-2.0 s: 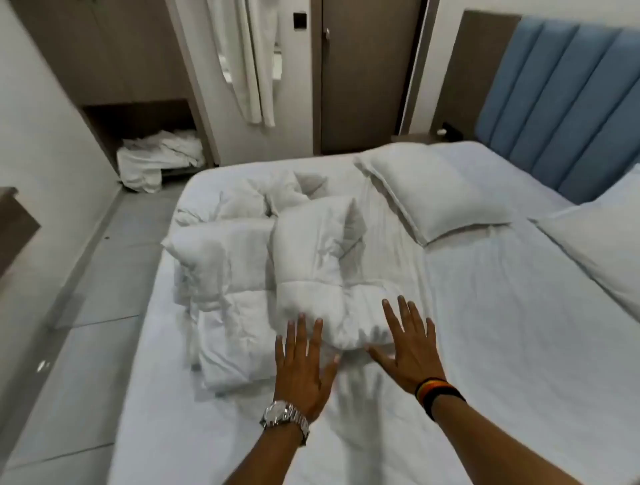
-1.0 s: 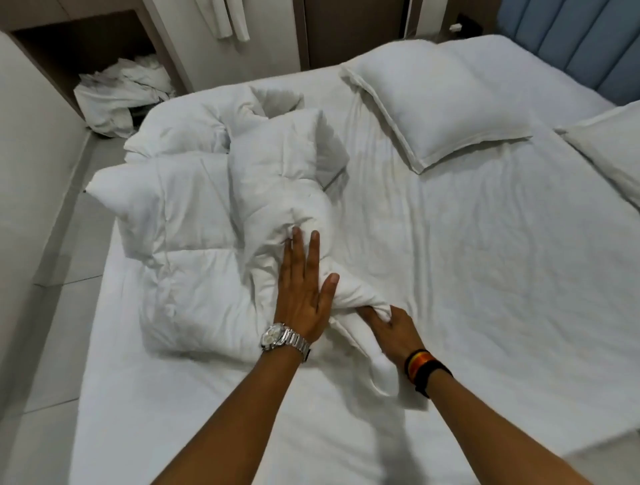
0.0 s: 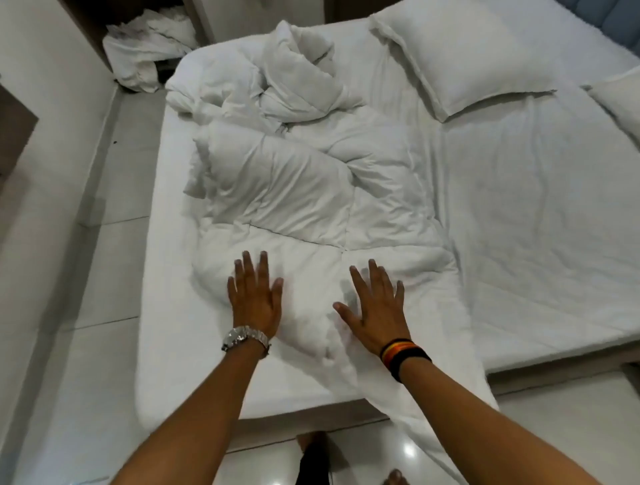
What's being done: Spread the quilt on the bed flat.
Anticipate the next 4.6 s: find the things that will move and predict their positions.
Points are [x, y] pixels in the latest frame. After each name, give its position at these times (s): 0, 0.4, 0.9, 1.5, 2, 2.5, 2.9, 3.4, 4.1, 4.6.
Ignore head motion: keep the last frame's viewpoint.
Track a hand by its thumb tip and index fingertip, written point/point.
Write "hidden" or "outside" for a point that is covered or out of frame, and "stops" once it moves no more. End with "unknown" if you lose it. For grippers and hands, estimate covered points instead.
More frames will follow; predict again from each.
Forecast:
white quilt: [315, 205] [298, 201] [287, 204] [304, 277] [291, 280] [301, 294] [325, 308] [357, 361] [309, 264] [271, 247]
left hand: [277, 280]/[261, 256] [239, 250]/[195, 234] [246, 304]/[194, 253] [198, 385]/[153, 323] [206, 428]/[167, 407] [201, 445]/[159, 429] [232, 470]/[190, 450] outside [189, 313]/[167, 317] [161, 248]/[140, 247]
right hand: [338, 301]/[355, 266] [277, 274]/[294, 246] [285, 290]/[297, 264] [321, 366]/[337, 317] [266, 393]/[281, 345] [337, 373]/[356, 334] [434, 379]/[483, 360] [488, 420]/[528, 380] [243, 339]/[265, 294] [199, 309]/[225, 277]

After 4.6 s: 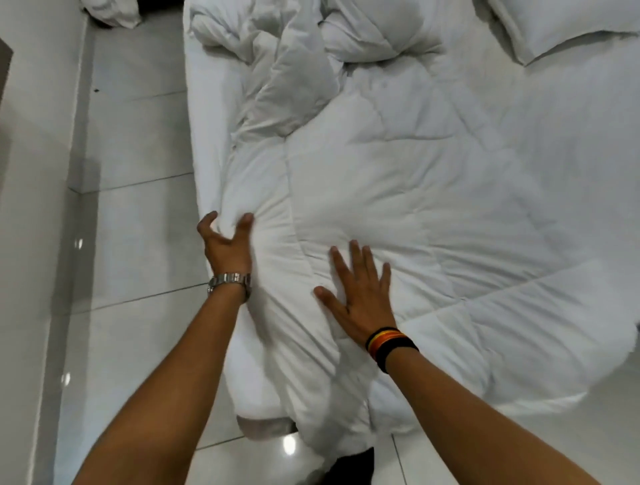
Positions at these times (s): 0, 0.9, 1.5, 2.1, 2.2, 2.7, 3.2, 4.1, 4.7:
white quilt: [390, 210] [352, 176] [314, 85] [284, 54] [286, 49] outside outside outside outside
left hand: [253, 214]/[219, 213] [238, 101]/[206, 76] [216, 33]/[204, 18] outside outside outside outside outside outside
right hand: [321, 286]/[337, 247] [272, 184]/[309, 165] [243, 111]/[280, 111] [231, 2]/[270, 0] outside outside outside outside outside

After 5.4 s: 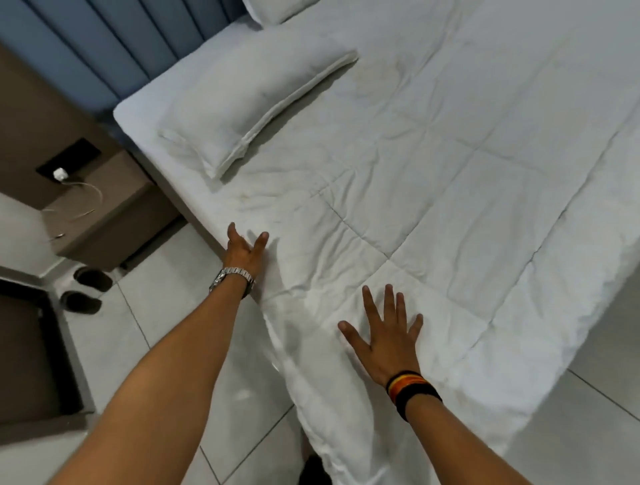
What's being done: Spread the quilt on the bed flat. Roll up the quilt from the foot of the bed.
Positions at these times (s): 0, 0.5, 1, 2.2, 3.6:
white quilt: [470, 220] [374, 194] [375, 218] [361, 276] [289, 291]
left hand: [267, 232]/[231, 223] [251, 220]/[249, 200] [239, 275]/[233, 252] [214, 300]/[209, 287] [138, 340]/[149, 318]
right hand: [344, 323]/[368, 285] [279, 269]/[308, 247] [288, 312]/[323, 294] [385, 435]/[418, 440] outside

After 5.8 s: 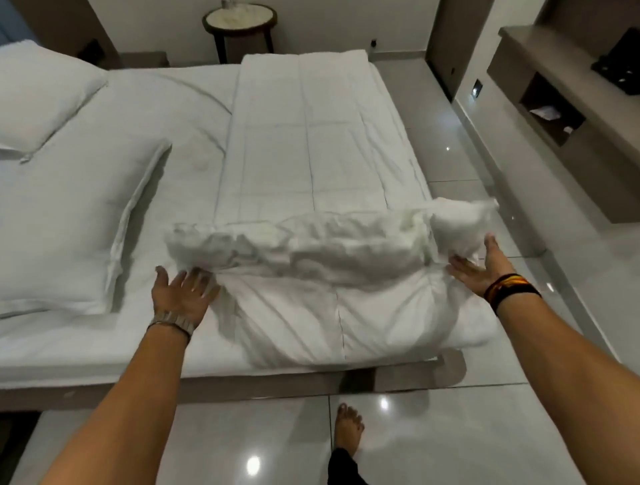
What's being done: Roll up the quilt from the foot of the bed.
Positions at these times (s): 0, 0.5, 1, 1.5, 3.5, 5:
white quilt: [320, 210] [320, 229] [315, 221] [300, 227] [300, 217] [314, 262]
left hand: [169, 265]/[193, 266] [212, 313]/[193, 358] [219, 354]/[208, 385] [170, 320]/[143, 364] [184, 238]/[181, 272] [221, 305]/[217, 341]
right hand: [484, 234]/[466, 248] [423, 285]/[484, 328] [433, 292]/[477, 340] [429, 305]/[494, 346] [420, 201]/[457, 254] [432, 293]/[438, 328]

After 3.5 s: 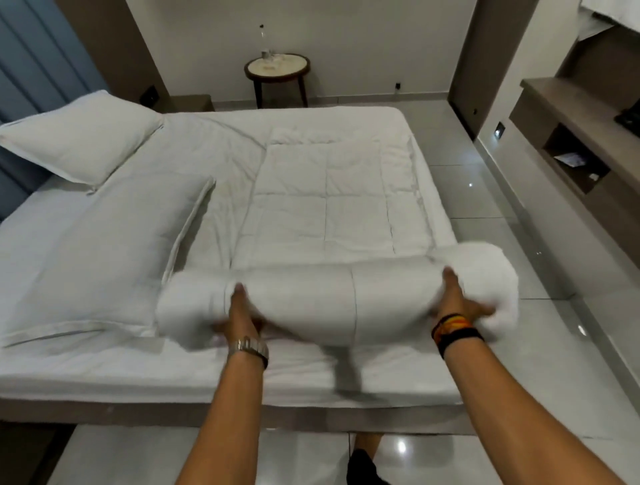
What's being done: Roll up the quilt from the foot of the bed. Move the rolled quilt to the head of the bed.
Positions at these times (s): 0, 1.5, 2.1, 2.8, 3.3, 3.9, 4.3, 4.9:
white quilt: [340, 265] [351, 305] [347, 216] [347, 211] [355, 307] [366, 294] [362, 266] [349, 274]
left hand: [240, 280]/[230, 307] [267, 341]/[257, 373] [289, 251]/[289, 270] [301, 227]/[295, 248] [287, 328]/[287, 368] [254, 243]/[212, 268] [262, 210]/[233, 222] [277, 269]/[253, 268]
right hand: [451, 259]/[485, 305] [462, 344]/[467, 376] [423, 233]/[422, 272] [407, 220]/[419, 252] [442, 319]/[467, 364] [357, 245]/[376, 227] [361, 209]/[382, 218] [339, 220]/[348, 222]

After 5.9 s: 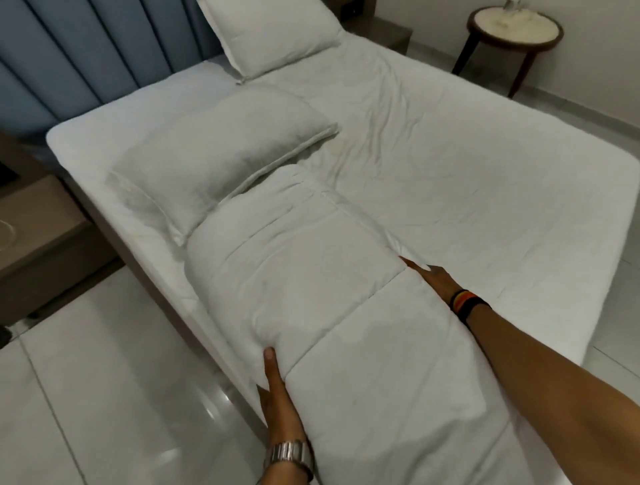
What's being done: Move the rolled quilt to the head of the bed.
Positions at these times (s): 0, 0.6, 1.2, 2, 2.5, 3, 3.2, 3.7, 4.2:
white quilt: [360, 330] [185, 133] [131, 50] [126, 70] [122, 62] [127, 64] stops
white pillow: [220, 150] [220, 150] [220, 150] [220, 150] [220, 150] [233, 174] [224, 152] [167, 48] [164, 75]
left hand: [266, 344]/[266, 364] [39, 60]/[89, 93] outside [120, 68]/[126, 58] [130, 84]/[148, 81] [182, 107]/[183, 105] [172, 54]/[180, 56] outside [93, 5]/outside

